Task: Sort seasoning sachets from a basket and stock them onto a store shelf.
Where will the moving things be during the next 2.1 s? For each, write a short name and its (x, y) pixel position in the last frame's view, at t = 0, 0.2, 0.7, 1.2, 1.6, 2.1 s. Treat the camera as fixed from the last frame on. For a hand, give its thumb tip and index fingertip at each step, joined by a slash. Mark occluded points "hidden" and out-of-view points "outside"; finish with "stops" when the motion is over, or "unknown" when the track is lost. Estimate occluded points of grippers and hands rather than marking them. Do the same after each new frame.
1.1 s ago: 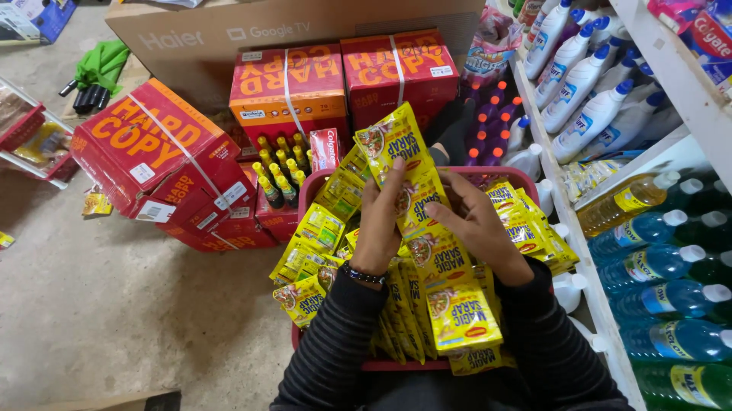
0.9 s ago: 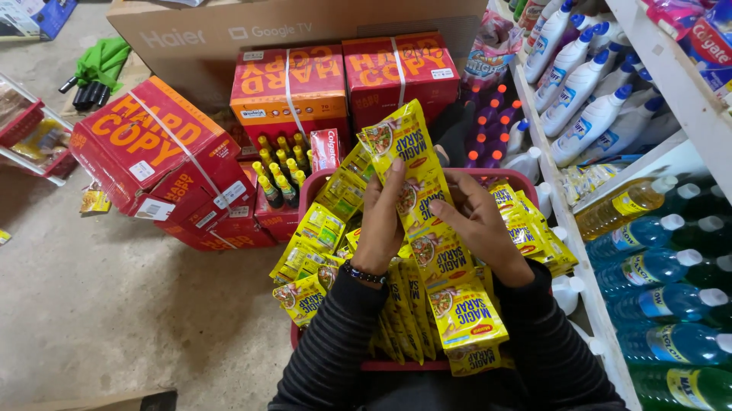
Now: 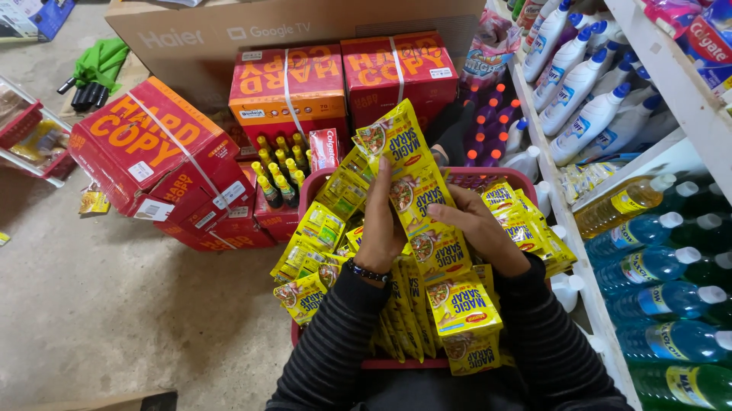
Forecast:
strip of yellow Magic Sarap seasoning sachets: (435, 237) (434, 237) (429, 239) (427, 236) (423, 235) (419, 233)
left hand: (382, 159)/(422, 151) (389, 159)/(423, 152) (387, 162)/(425, 161) (382, 161)/(412, 155) (380, 163)/(382, 155) (348, 160)/(348, 150)
right hand: (433, 208)/(417, 198) (433, 204)/(418, 198) (428, 210)/(413, 204) (426, 203)/(413, 201) (422, 232)/(411, 222) (474, 275)/(431, 244)

